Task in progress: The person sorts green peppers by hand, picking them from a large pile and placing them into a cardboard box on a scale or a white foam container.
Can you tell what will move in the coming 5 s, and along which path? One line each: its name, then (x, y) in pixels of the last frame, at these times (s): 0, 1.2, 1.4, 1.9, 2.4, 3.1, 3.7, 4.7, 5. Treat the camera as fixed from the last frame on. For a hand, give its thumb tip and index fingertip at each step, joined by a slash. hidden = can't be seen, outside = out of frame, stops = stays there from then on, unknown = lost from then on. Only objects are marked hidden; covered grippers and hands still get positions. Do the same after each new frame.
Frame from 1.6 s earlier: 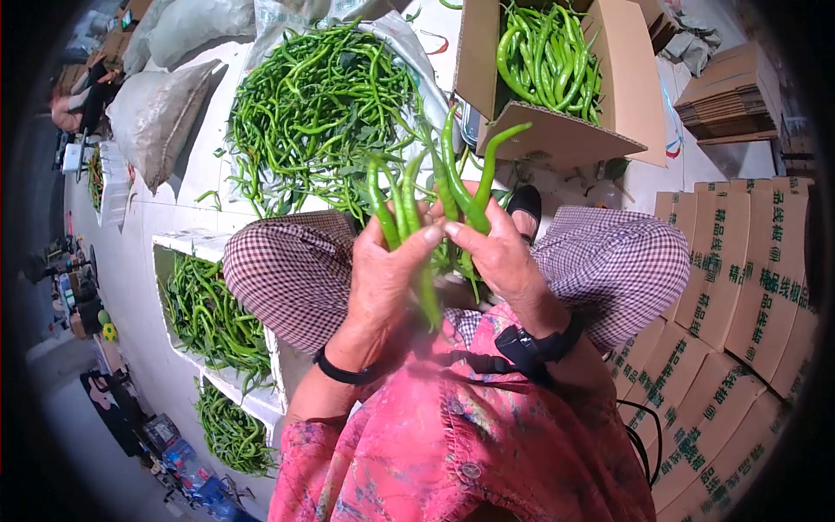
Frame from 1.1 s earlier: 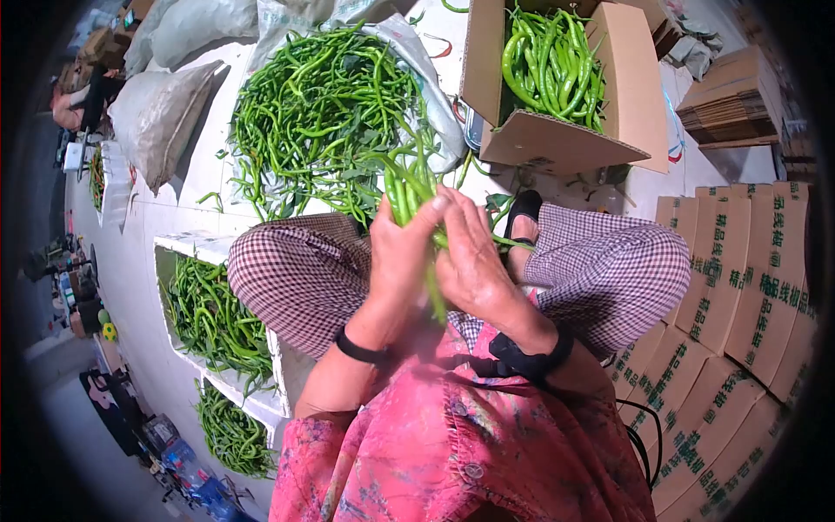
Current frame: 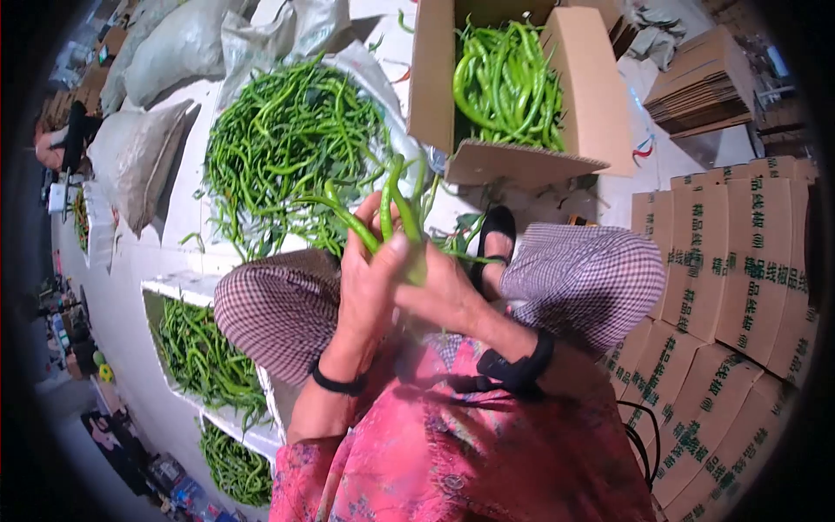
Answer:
bunch of green peppers: (391, 228) (426, 226) (421, 239) (416, 268) (535, 115) (486, 69) (480, 50) (480, 50) hidden
long curved green pepper: hidden (413, 193) (410, 205) (267, 162) hidden hidden hidden hidden hidden
left hand: (402, 238)/(381, 198) (405, 203)/(428, 173) (419, 211)/(432, 177) (175, 161)/(184, 116) (164, 315)/(157, 300) (277, 302)/(281, 289) (323, 276)/(329, 269) (326, 258)/(326, 255) (312, 255)/(314, 257)
right hand: (386, 283)/(395, 228) (451, 300)/(412, 255) (445, 303)/(411, 267) (454, 324)/(415, 288) (594, 161)/(546, 120) (499, 91)/(505, 48) (600, 103)/(595, 106) (492, 192)/(489, 177) (407, 249)/(404, 241)

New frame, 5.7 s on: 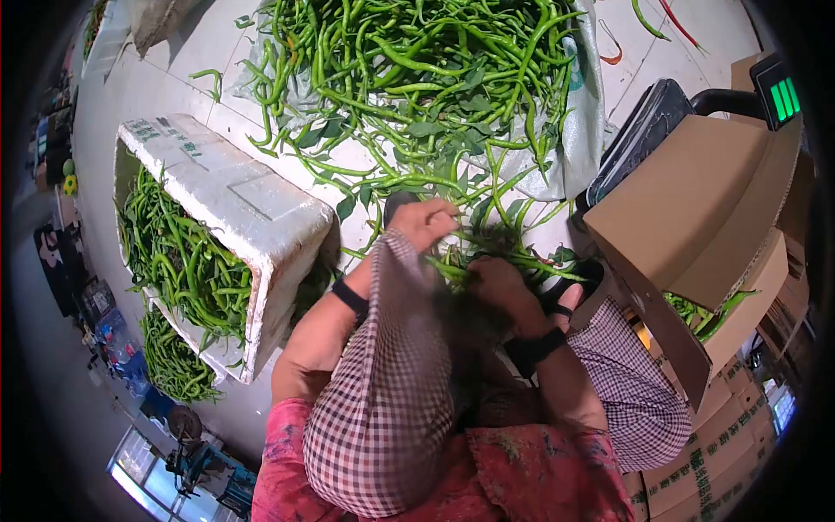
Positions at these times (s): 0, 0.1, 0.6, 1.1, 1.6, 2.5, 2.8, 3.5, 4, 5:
bunch of green peppers: hidden hidden (466, 246) (505, 206) (525, 202) (529, 214) (520, 208) (501, 196) (524, 209) (534, 208)
left hand: (448, 220)/(446, 210) (418, 210)/(417, 196) (437, 241)/(444, 230) (420, 217)/(420, 205) (446, 198)/(442, 161) (454, 212)/(453, 205) (437, 165)/(424, 158) (446, 190)/(443, 178) (430, 130)/(423, 113) (432, 160)/(419, 141)
right hand: (470, 286)/(473, 271) (475, 288)/(477, 272) (467, 224)/(460, 221) (492, 217)/(492, 208) (513, 202)/(513, 204) (516, 207)/(515, 203) (518, 200)/(513, 206) (482, 202)/(477, 195) (512, 220)/(514, 215) (516, 201)/(517, 198)

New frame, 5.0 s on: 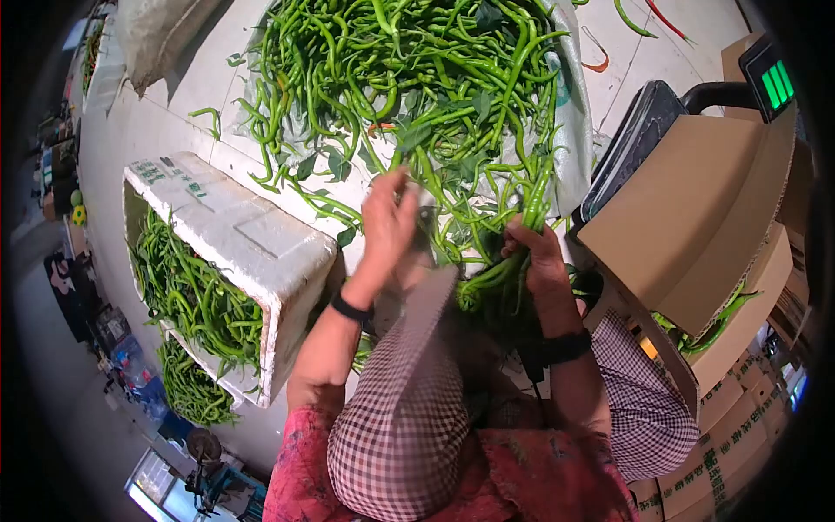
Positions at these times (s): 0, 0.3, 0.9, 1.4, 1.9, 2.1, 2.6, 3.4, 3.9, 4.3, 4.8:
bunch of green peppers: (524, 232) (514, 229) (498, 232) (483, 227) (508, 227) (499, 217) (523, 225) (570, 344) (592, 455) (570, 423) (560, 402)
long slender green pepper: hidden hidden hidden hidden hidden (402, 186) (407, 191) (189, 397) outside hidden hidden
left hand: (422, 193)/(409, 175) (429, 174)/(405, 157) (417, 215)/(420, 192) (449, 208)/(452, 179) (429, 193)/(414, 157) (468, 227)/(474, 194) (407, 204)/(414, 190) (132, 396)/(127, 317) outside/(516, 495) (573, 433)/(581, 388) (571, 404)/(581, 372)
right hand: (506, 227)/(508, 224) (501, 229)/(502, 225) (482, 234)/(482, 224) (466, 226)/(469, 217) (485, 236)/(490, 221) (494, 223)/(492, 207) (513, 235)/(513, 214) (563, 374)/(556, 307) (576, 481)/(578, 431) (561, 447)/(562, 406) (576, 425)/(572, 376)

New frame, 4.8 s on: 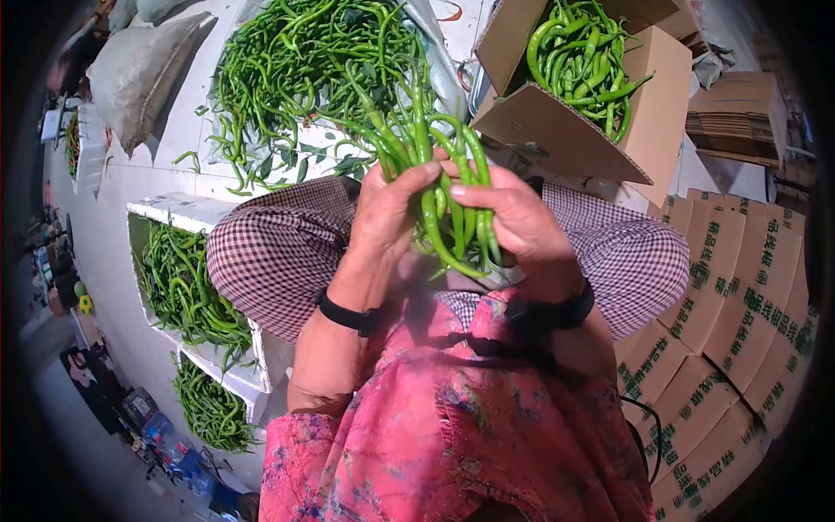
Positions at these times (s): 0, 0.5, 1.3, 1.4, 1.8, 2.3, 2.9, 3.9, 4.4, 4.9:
bunch of green peppers: (434, 176) (430, 187) (449, 154) (451, 151) (403, 163) (437, 191) (494, 144) (619, 70) (619, 66) (613, 59)
left hand: (436, 166)/(440, 148) (417, 169)/(438, 148) (473, 182)/(446, 147) (476, 186)/(436, 147) (421, 160)/(421, 150) (448, 180)/(455, 139) (532, 128)/(518, 77) (608, 87)/(601, 47) (571, 114)/(602, 80) (607, 91)/(608, 70)
right hand: (458, 187)/(438, 157) (478, 175)/(445, 161) (445, 200)/(457, 163) (445, 193)/(461, 163) (429, 240)/(426, 181) (516, 215)/(499, 185) (605, 235)/(546, 167) (726, 293)/(708, 273) (649, 118)/(636, 104) (610, 58)/(629, 90)

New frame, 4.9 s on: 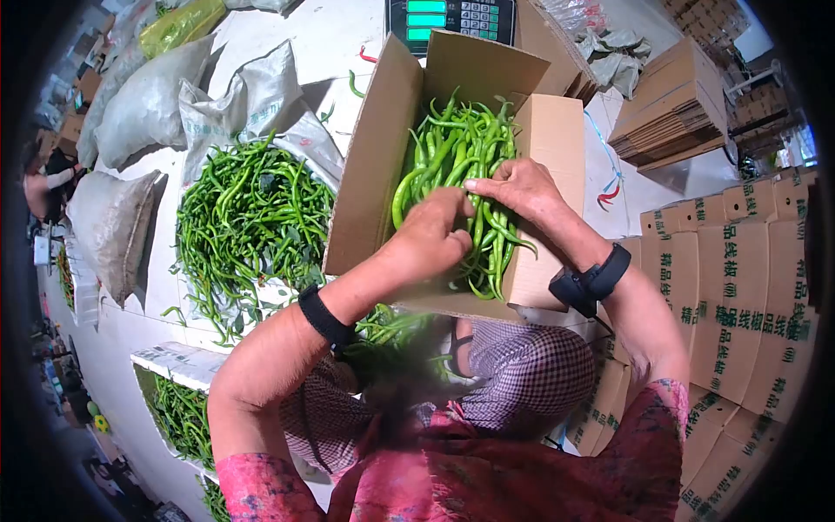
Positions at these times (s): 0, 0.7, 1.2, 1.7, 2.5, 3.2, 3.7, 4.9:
bunch of green peppers: (476, 183) (486, 170) (462, 167) (461, 142) (467, 157) (463, 179) stops
left hand: (463, 239)/(468, 205) (482, 214)/(481, 173) (430, 172)/(432, 151) (416, 164)/(417, 143) (426, 166)/(426, 159) (363, 131)/(371, 119) (173, 203)/(189, 182) (298, 286)/(285, 268)
right hand: (469, 188)/(506, 202) (485, 161)/(486, 162) (448, 153)/(452, 146) (467, 94)/(494, 73) (458, 125)/(464, 112) (483, 144)/(494, 146) (482, 161)/(482, 123) (364, 330)/(361, 327)

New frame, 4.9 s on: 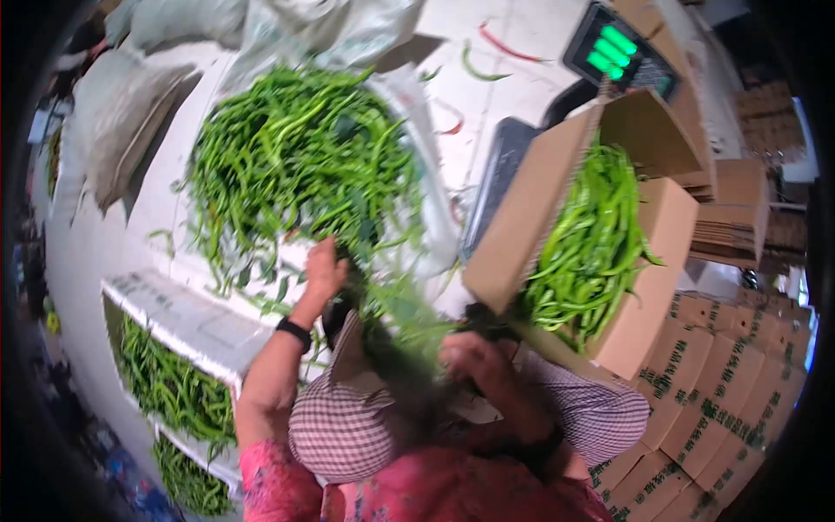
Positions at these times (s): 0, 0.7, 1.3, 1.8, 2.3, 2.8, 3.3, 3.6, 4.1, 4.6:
bunch of green peppers: hidden (331, 181) (327, 182) (338, 197) (298, 215) (318, 248) (327, 252) (342, 260) (321, 268) (352, 263)
long thin green pepper: hidden (384, 215) (402, 222) (380, 218) (390, 172) (394, 220) (379, 189) stops
left hand: (341, 261)/(332, 236) (331, 198)/(335, 173) (331, 192)/(338, 175) (346, 205)/(349, 193) (298, 229)/(297, 213) (325, 257)/(330, 238) (320, 247)/(338, 230) (337, 263)/(362, 243) (305, 261)/(326, 239) (344, 267)/(356, 251)
right hand: (451, 356)/(441, 348) (388, 234)/(398, 215) (395, 244)/(396, 239) (384, 235)/(379, 221) (395, 186)/(391, 184) (403, 235)/(399, 229) (402, 232)/(415, 212) (359, 225)/(347, 233) (378, 228)/(369, 221) (363, 280)/(364, 263)

